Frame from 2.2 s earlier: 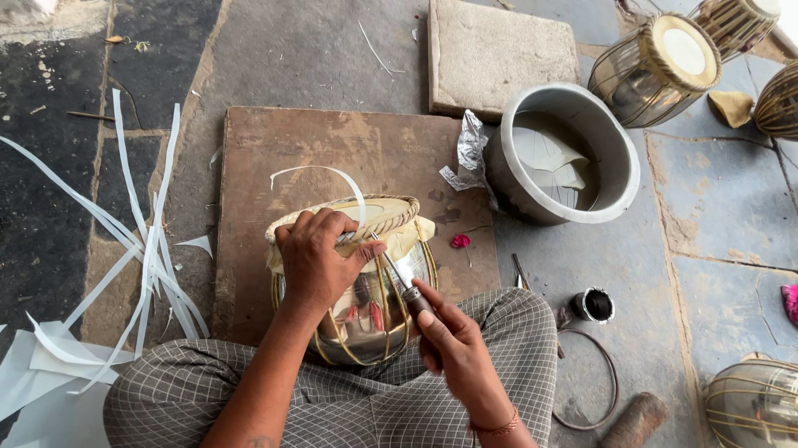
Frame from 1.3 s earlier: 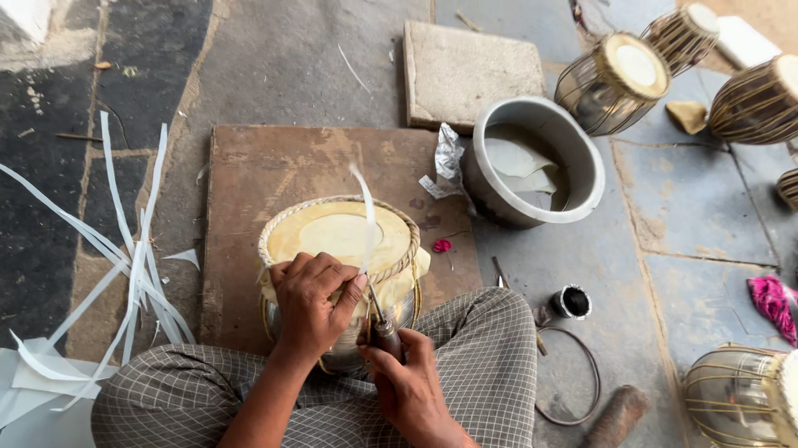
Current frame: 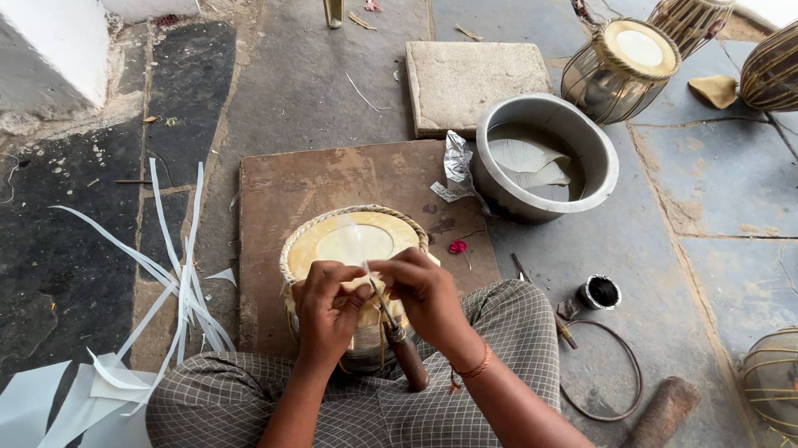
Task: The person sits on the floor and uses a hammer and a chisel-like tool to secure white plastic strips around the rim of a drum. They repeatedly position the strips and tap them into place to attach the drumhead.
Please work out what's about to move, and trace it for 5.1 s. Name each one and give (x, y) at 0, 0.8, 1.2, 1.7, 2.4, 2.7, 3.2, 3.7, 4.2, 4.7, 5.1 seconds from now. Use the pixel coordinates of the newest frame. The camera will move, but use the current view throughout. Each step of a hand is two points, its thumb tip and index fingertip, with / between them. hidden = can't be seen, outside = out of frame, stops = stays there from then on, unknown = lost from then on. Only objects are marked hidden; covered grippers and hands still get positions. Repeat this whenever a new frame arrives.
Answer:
metal drum with braided hide head: (357, 276) (364, 277) (363, 273) (361, 270) (360, 268) (348, 269) (352, 268) (362, 264) (369, 264) (369, 267) (375, 268)
wooden-handled awl: (404, 351) (410, 347) (408, 336) (406, 333) (404, 339) (414, 360) (434, 405) outside stops
white plastic strip: (362, 255) (340, 266) (338, 261) (337, 253) (363, 269) (361, 234) (366, 247) (388, 299) (420, 351) (419, 303) (412, 329)
left hand: (371, 287)/(362, 274) (373, 285)/(361, 289) (369, 275)/(361, 276) (368, 270)/(359, 275) (389, 281)/(374, 274) (366, 260)/(360, 254) (376, 288)/(371, 275) (383, 287)/(379, 279) (391, 295)/(383, 275) (395, 301)/(393, 294) (398, 304)/(382, 285)
right hand: (387, 282)/(368, 265) (413, 359)/(419, 332) (401, 363)/(414, 331) (401, 359)/(412, 328) (392, 358)/(398, 325) (428, 426)/(417, 390) (388, 439)/(378, 437) (407, 364)/(422, 364) (399, 324)/(419, 325) (415, 316)/(419, 329) (409, 393)/(424, 392)

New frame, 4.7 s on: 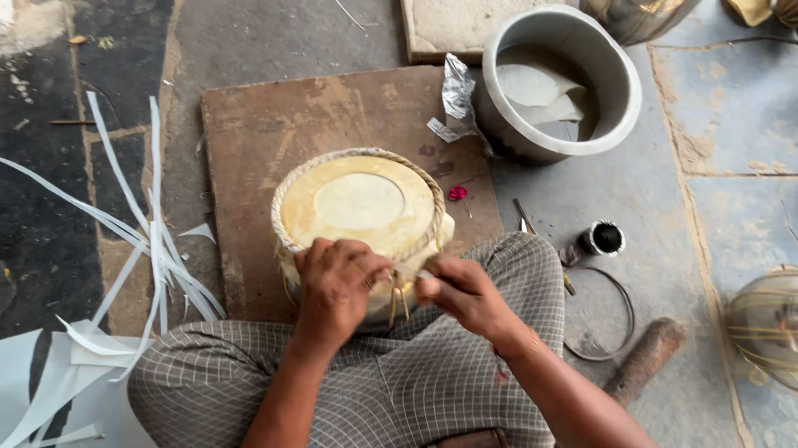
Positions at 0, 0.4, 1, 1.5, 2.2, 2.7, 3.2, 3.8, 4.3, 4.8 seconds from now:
metal drum with braided hide head: (360, 230) (368, 233) (352, 227) (374, 220) (384, 219) stops
wooden-handled awl: (468, 441) (468, 441) (502, 438) (614, 120) (549, 180) (441, 217) (400, 232) (403, 225) stops
white plastic strip: (421, 276) (414, 302) (419, 394) stops
white plastic strip: hidden hidden hidden hidden hidden hidden hidden (100, 270) (31, 258) (194, 291)
left hand: (392, 271)/(390, 263) (396, 273)/(377, 254) (331, 249)/(326, 272) (383, 268)/(360, 286) (393, 282)/(388, 260) (393, 273)/(391, 256) (384, 269)/(381, 253) (94, 260)/(92, 264) (54, 247)/(48, 250) (252, 311)/(238, 307)
right hand: (415, 287)/(419, 298) (410, 364)/(424, 360) outside/(497, 421) (599, 117)/(621, 102) (597, 143)/(583, 137) (434, 195)/(441, 188) (416, 194)/(403, 200) (450, 237)/(453, 216) (448, 233)/(454, 230) (354, 339)/(342, 339)

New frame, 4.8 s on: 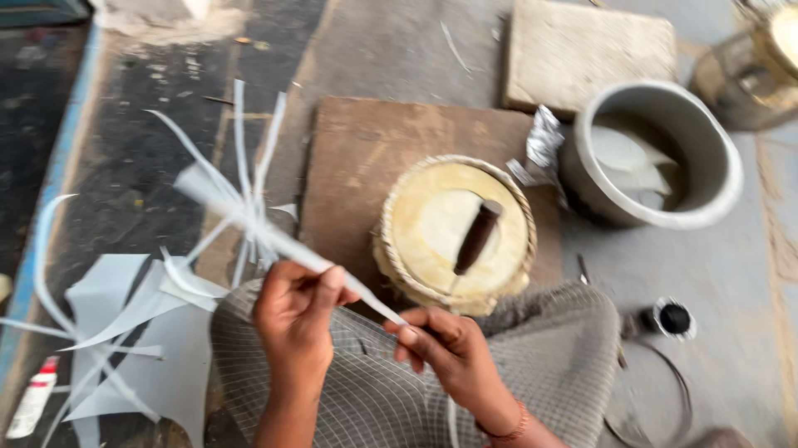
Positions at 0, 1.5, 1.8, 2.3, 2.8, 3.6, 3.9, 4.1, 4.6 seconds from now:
wooden-handled awl: (475, 239) (474, 241) (467, 239) (470, 239) (471, 239) (505, 228) (467, 383) outside outside
white plastic strip: (293, 249) (454, 333) (447, 333) (444, 336) (457, 330) (437, 311) (447, 324) (448, 329) (487, 284)
left hand: (333, 277)/(323, 271) (434, 316)/(428, 317) (435, 317)/(431, 317) (432, 314)/(427, 317) (435, 319)/(437, 319) (439, 316)/(464, 311) (447, 312)/(460, 296) (446, 316)/(437, 286) (438, 314)/(423, 315)
right hand: (406, 332)/(394, 330) (476, 213)/(482, 188) (467, 202)/(469, 187) (471, 203)/(471, 187) (476, 202)/(470, 189) (551, 172)/(512, 151) (494, 362)/(480, 345) (458, 443)/(451, 429) (505, 259)/(495, 265)

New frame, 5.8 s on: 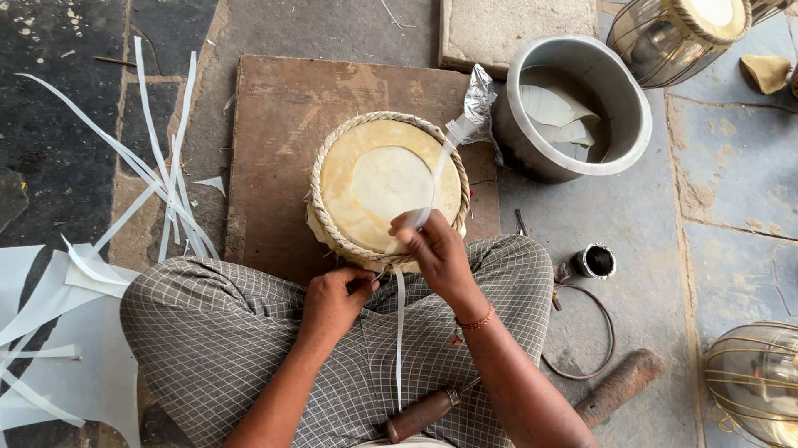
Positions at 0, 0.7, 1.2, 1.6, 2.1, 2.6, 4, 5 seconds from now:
wooden-handled awl: (421, 414) (421, 414) (421, 414) (451, 395) (518, 260) (513, 174) (387, 189) (387, 189)
white plastic strip: (400, 342) (400, 342) (400, 342) (400, 342) (400, 342) (400, 342) (400, 342) (404, 311)
white plastic strip: (434, 187) (398, 180) (412, 182) (412, 164) stops
left hand: (377, 284)/(371, 278) (376, 289)/(374, 280) (387, 297)/(380, 285) (435, 377)/(433, 353) (371, 243)/(356, 230) (395, 248)/(388, 246) (362, 246)/(354, 246) (395, 307)/(403, 296)
right hand: (399, 235)/(399, 230) (396, 224)/(405, 230) (395, 221)/(408, 217) (416, 430)/(401, 420) (509, 280)/(502, 232) (547, 156)/(549, 129) (412, 264)/(424, 262) (415, 325)/(413, 316)

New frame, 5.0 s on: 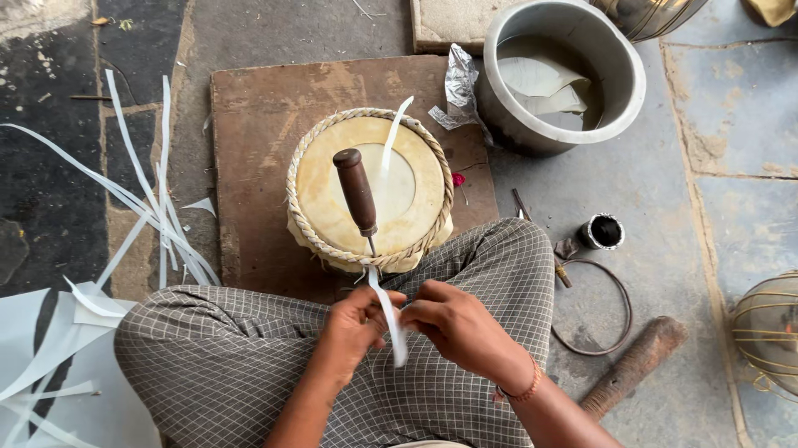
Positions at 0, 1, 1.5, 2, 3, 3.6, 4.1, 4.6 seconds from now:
wooden-handled awl: (357, 194) (357, 194) (357, 194) (354, 196) (400, 373) (406, 423) stops
white plastic strip: (390, 317) (355, 314) (359, 312) (376, 303) (398, 291) (367, 233) (475, 223) (442, 184)
left hand: (391, 309)/(398, 297) (364, 288)/(362, 283) (374, 284)/(370, 280) (379, 273)/(359, 273) (379, 267)/(378, 249) (369, 263)/(375, 242) (389, 264)/(380, 250) (398, 270)/(391, 254)
right hand: (410, 327)/(408, 319) (351, 361)/(353, 358) (353, 358)/(358, 354) (362, 210)/(376, 173) (406, 389)/(383, 354) (387, 245)/(400, 237) (391, 253)/(393, 240) (435, 192)/(442, 192)

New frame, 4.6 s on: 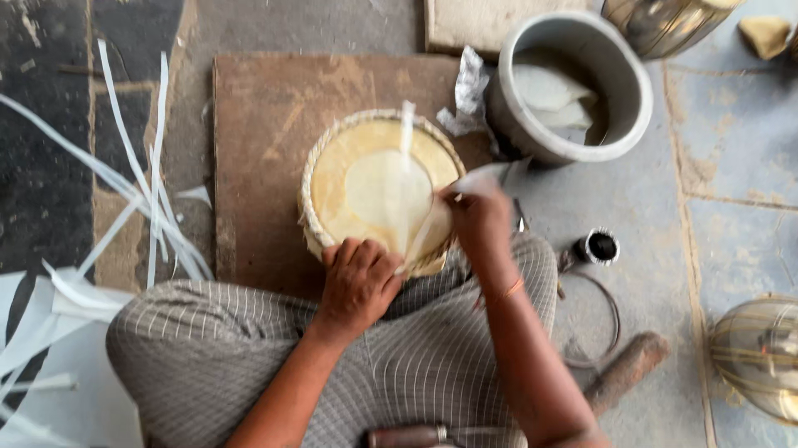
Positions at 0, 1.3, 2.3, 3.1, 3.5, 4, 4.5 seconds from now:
wooden-handled awl: (409, 437) (481, 186) (523, 265) (492, 321) (435, 349) stops
white plastic strip: (455, 193) (409, 185) stops
white plastic strip: (407, 174) (407, 174) (407, 174) (407, 174) (407, 174) (366, 139) (429, 280)
left hand: (403, 275)/(398, 259) (414, 291)/(414, 271) (413, 299)/(409, 277) (411, 292)/(404, 279) (406, 276)/(401, 259) (388, 211)/(380, 209) (412, 269)/(414, 259)
right hand: (445, 199)/(452, 199) (514, 161)/(528, 143) (534, 276)/(551, 256) (488, 344)/(476, 298) (442, 351)/(436, 319) (443, 327)/(441, 293) (438, 268)/(425, 274)

